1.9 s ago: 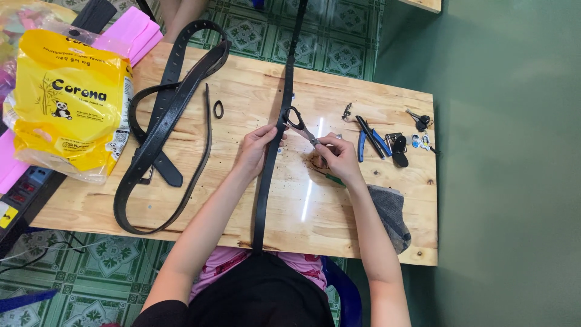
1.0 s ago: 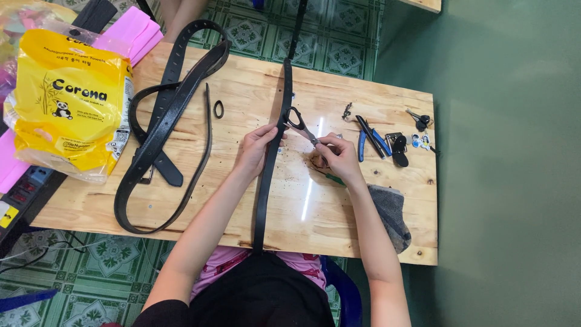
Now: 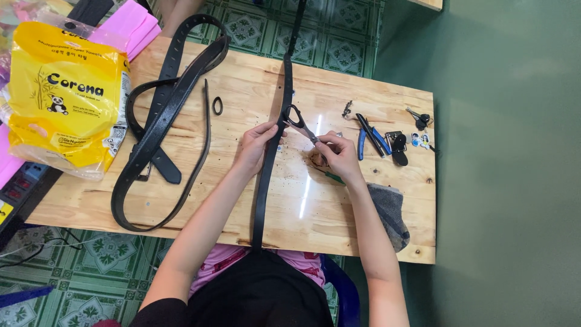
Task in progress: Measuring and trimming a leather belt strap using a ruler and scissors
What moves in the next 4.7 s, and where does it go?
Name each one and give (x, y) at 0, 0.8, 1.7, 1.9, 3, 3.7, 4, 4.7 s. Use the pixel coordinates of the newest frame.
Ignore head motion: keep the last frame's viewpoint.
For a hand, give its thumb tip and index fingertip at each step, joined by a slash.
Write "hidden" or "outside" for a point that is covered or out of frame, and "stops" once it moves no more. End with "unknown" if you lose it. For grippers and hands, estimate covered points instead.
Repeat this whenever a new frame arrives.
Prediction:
black-handled scissors: (304, 129) (306, 131) (294, 134) (303, 131) (288, 136) (294, 147) (288, 145) (303, 147)
left hand: (279, 126)/(280, 120) (280, 127)/(281, 122) (278, 133)/(279, 124) (276, 130)/(278, 121) (282, 128)/(286, 122) (280, 132)/(286, 132) (277, 125)/(286, 135) (287, 134)/(292, 138)
right hand: (317, 145)/(314, 140) (316, 143)/(314, 140) (310, 140)/(311, 140) (311, 141)/(309, 137) (316, 134)/(314, 136) (313, 150)/(313, 148) (304, 150)/(305, 150) (312, 161)/(311, 156)

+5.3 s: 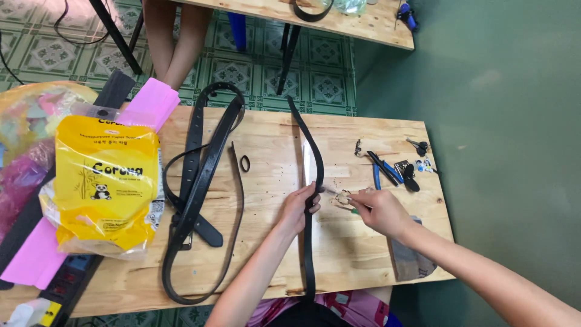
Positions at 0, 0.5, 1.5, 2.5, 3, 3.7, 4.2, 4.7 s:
black-handled scissors: (340, 194) (348, 205) (336, 190) (338, 190) (338, 201) (346, 193) stops
right hand: (351, 204)/(349, 202) (367, 208)/(354, 200) (350, 201)/(347, 196) (344, 198)/(341, 195) (361, 204)/(342, 193) (352, 200)/(344, 197) (348, 200)/(349, 212) (348, 197)/(350, 208)

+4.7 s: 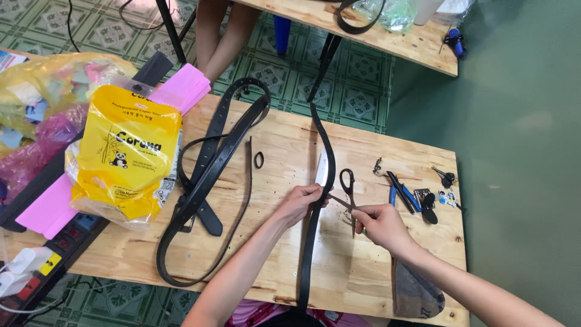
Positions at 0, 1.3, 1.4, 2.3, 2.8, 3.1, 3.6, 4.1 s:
right hand: (356, 213)/(355, 226) (362, 220)/(355, 209) (361, 216)/(352, 209) (359, 223)/(360, 203) (368, 230)/(362, 208) (363, 222)/(352, 211) (371, 211)/(358, 202) (360, 219)/(364, 221)

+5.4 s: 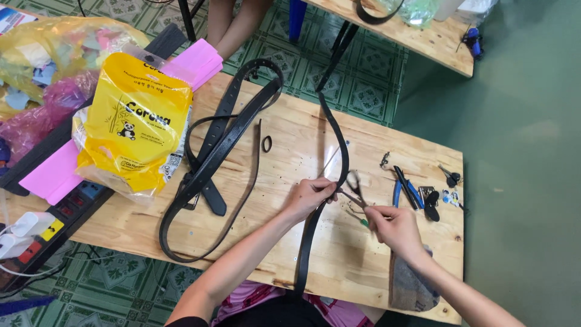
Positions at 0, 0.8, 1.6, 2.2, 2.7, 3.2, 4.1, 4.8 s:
black leather belt strap: (327, 195) (333, 196) (331, 197) (333, 197) (340, 198) (335, 195) stops
black-handled scissors: (361, 202) (362, 203) (362, 209) (365, 214) (370, 215) (359, 207) (364, 208) (356, 207)
left hand: (337, 184)/(340, 186) (339, 187)/(342, 191) (338, 188)/(341, 193) (341, 187)/(344, 191) (349, 186)/(342, 207) (343, 187)/(330, 204) stops
right hand: (366, 210)/(363, 218) (369, 211)/(365, 213) (378, 217)/(369, 211) (383, 219)/(372, 213) (388, 222)/(375, 216) (365, 217)/(363, 209) (378, 214)/(368, 207) (373, 216)/(368, 209)

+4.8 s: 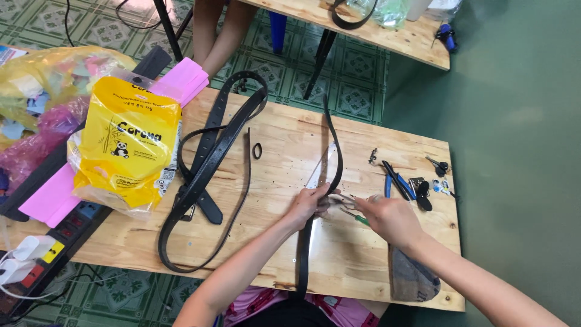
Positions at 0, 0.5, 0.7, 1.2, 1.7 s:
right hand: (363, 209)/(358, 203) (361, 206)/(359, 202) (356, 208)/(353, 202) (353, 202)/(358, 219) (354, 204)/(353, 201)

